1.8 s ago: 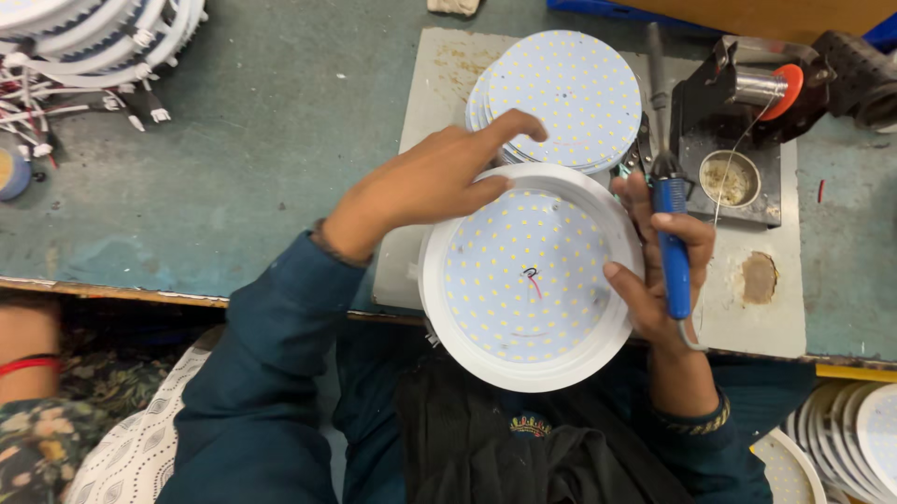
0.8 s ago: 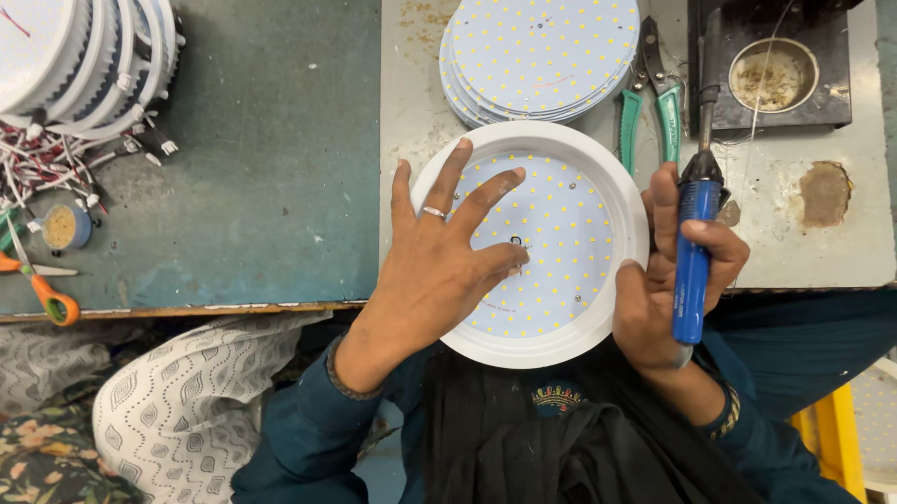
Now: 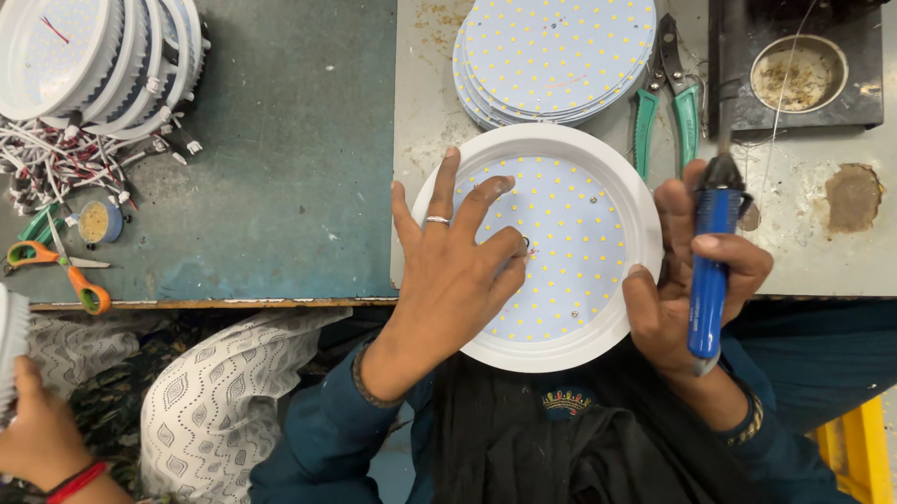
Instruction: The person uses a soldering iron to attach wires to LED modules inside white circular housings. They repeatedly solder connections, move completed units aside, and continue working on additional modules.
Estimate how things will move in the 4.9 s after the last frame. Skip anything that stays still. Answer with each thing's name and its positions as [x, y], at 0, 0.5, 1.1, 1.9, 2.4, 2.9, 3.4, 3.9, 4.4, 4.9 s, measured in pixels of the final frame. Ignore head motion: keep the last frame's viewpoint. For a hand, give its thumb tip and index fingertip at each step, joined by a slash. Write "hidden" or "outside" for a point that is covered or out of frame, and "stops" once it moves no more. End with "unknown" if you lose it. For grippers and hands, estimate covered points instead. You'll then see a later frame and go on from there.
blue-handled soldering iron: [720, 189] [845, 212] [735, 281] [753, 277] [767, 236] [808, 178] [699, 218] [670, 194] [676, 173] [671, 172]
white round LED housing: [535, 248] [531, 252] [523, 251] [515, 254] [513, 266] [363, 7] hidden hidden hidden hidden
white round LED housing: hidden hidden hidden hidden hidden [513, 262] [513, 262] [534, 259] [547, 251] [546, 252]
left hand: [522, 263]/[513, 254] [514, 265]/[506, 257] [518, 261]/[510, 254] [510, 259]/[506, 256] [464, 221]/[439, 184] [270, 44]/[264, 35] [399, 53]/[363, 14] [514, 272]/[529, 264] [522, 280]/[542, 274] [519, 281]/[542, 267]
right hand: [638, 264]/[691, 241] [781, 254]/[846, 248] [806, 289]/[789, 263] [830, 279]/[864, 254] [831, 323]/[821, 253] [822, 288]/[824, 219] [703, 304]/[713, 245] [617, 285]/[654, 231] [634, 271]/[659, 206] [634, 268]/[656, 203]

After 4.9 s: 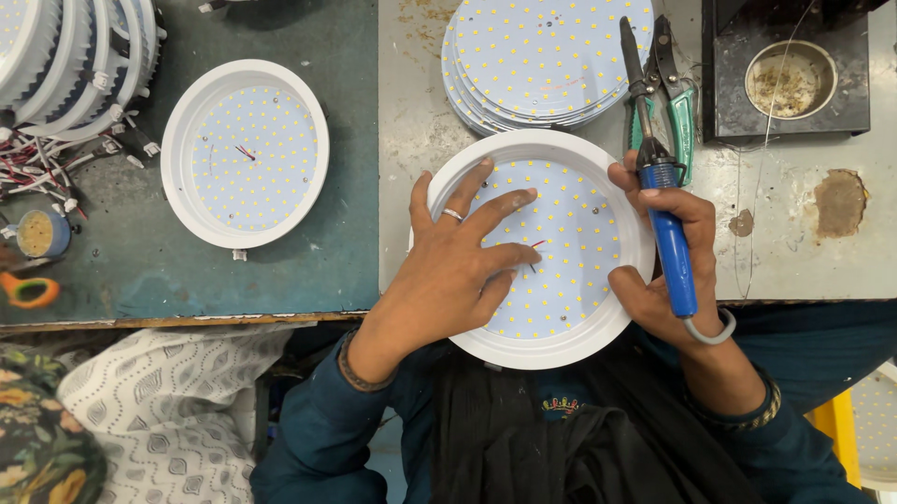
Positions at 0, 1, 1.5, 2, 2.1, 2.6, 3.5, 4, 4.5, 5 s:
blue-handled soldering iron: [657, 171] [650, 175] [652, 174] [656, 177] [655, 176] [765, 257] outside outside outside outside
left hand: [506, 279]/[530, 264] [531, 268]/[528, 263] [530, 268]/[529, 266] [518, 270]/[512, 268] [516, 269]/[510, 267] [516, 263]/[506, 264] [535, 268]/[532, 263] [536, 262]/[530, 257] stops
right hand: [618, 265]/[645, 202] [612, 265]/[642, 206] [613, 266]/[641, 207] [617, 271]/[644, 208] [617, 270]/[645, 206] [861, 301]/[839, 249] outside outside outside outside

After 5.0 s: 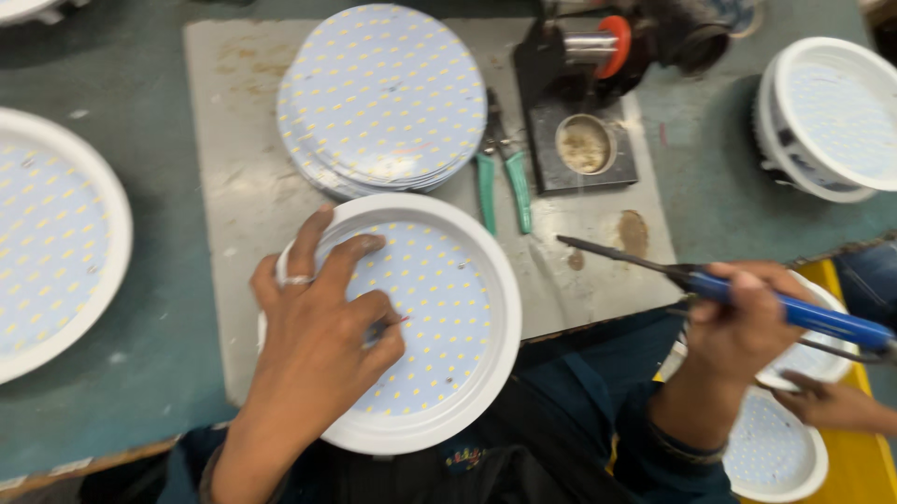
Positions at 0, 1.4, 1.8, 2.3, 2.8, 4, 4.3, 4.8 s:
blue-handled soldering iron: [708, 284] [571, 321] [553, 332] [558, 332] [563, 333] [533, 234] [505, 219] [479, 215]
white round LED housing: [392, 323] [386, 326] [383, 327] [385, 326] [385, 324] [377, 341] [375, 341] [381, 318]
left hand: [395, 334]/[386, 329] [383, 338]/[377, 336] [383, 338]/[379, 336] [383, 339]/[379, 334] [383, 335]/[379, 333] [372, 460]/[349, 371] [388, 486]/[366, 438] [290, 249]/[323, 190]
right hand: [752, 281]/[735, 282] [604, 311]/[596, 301] [578, 328]/[569, 311] [587, 327]/[596, 302] [593, 333]/[590, 312] [545, 308]/[545, 249] [531, 294]/[525, 237] [467, 295]/[479, 259]

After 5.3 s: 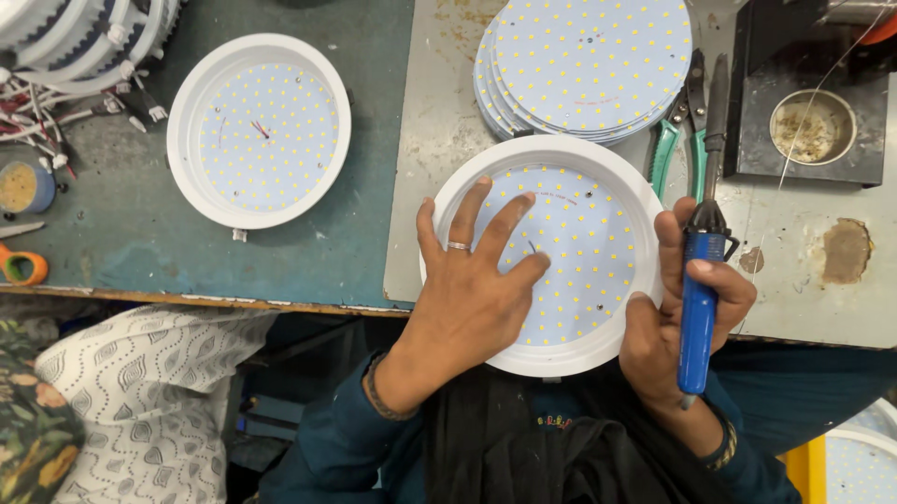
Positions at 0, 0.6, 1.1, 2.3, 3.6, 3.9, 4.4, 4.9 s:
blue-handled soldering iron: [705, 235] [705, 249] [704, 247] [826, 304] [782, 314] [761, 313] [773, 315] [820, 249]
left hand: [526, 282]/[539, 268] [543, 268]/[545, 255] [549, 280]/[544, 273] [538, 278]/[524, 278] [531, 276]/[518, 279] [529, 275]/[519, 272] [529, 273]/[518, 272] [480, 194]/[456, 157]
right hand: [642, 298]/[687, 269] [644, 303]/[691, 285] [645, 299]/[689, 283] [804, 381]/[867, 326] [832, 316]/outside [795, 316]/[867, 292] [817, 320]/outside [862, 351]/[875, 283]

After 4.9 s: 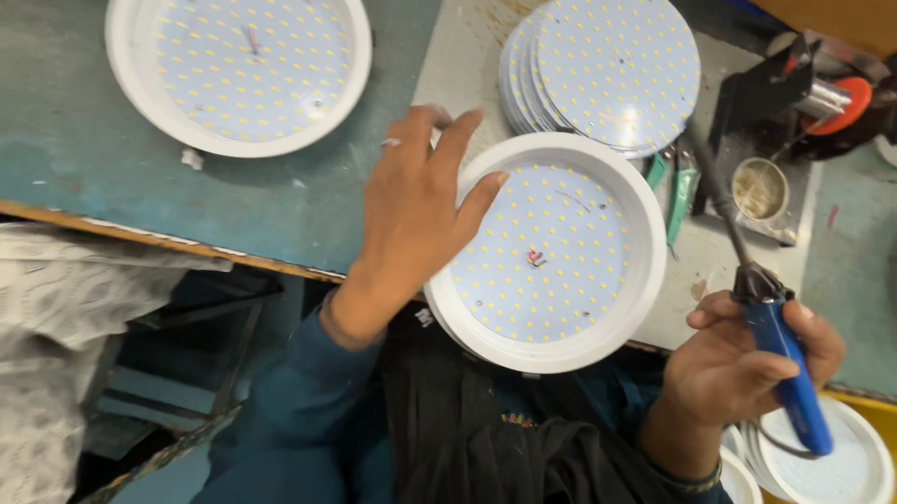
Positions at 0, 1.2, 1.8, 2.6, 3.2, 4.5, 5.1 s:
blue-handled soldering iron: [758, 291] [639, 268] [621, 248] [653, 239] [761, 301] [819, 342] [871, 385]
white round LED housing: [545, 253] hidden hidden hidden hidden hidden outside
white round LED housing: hidden [510, 251] [519, 253] [541, 261] [536, 241] stops
length of solder wire: hidden hidden [677, 328] [677, 328] hidden [585, 401] [645, 291]
left hand: [503, 183]/[486, 141] [448, 36]/outside [503, 260]/[505, 255] [506, 243]/[520, 228] [599, 469]/[612, 430] [448, 377]/[455, 336] [652, 245]/[654, 234]
right hand: [783, 372]/[786, 323] [614, 319]/[643, 280] [578, 296]/[612, 263] [597, 287]/[643, 251] [658, 307]/[731, 302] [704, 351]/[802, 354] [749, 362]/[851, 396]

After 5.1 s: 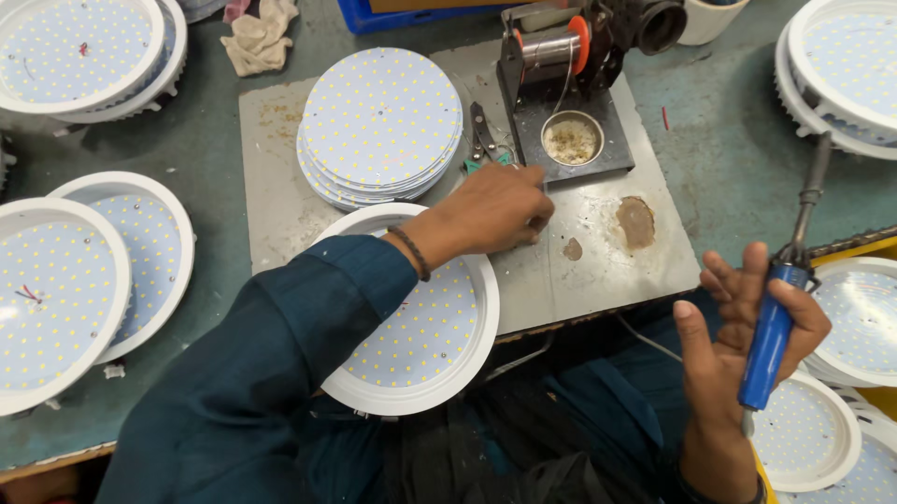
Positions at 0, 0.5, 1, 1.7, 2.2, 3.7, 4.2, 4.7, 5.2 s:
blue-handled soldering iron: [788, 276] [662, 276] [516, 328] [636, 331] [573, 310] [597, 322] [622, 338] [632, 324] [602, 327]
length of solder wire: [549, 287] [487, 374] [430, 390] [471, 367] [470, 367] [443, 370] [476, 375] [389, 344] hidden
left hand: [535, 243]/[530, 232] [444, 343]/[436, 331] [422, 402]/[428, 396] [386, 344]/[383, 343] [390, 344]/[384, 349] [342, 348]/[333, 340] [408, 400]/[402, 394] [394, 365]/[384, 361] [411, 336]/[407, 337]
right hand: [677, 305]/[771, 298] [572, 346]/[656, 311] [470, 392]/[497, 374] [674, 337]/[674, 322] [584, 303]/[581, 301] [624, 311]/[615, 312] [649, 330]/[659, 321] [656, 316]/[658, 313] [620, 323]/[622, 315]

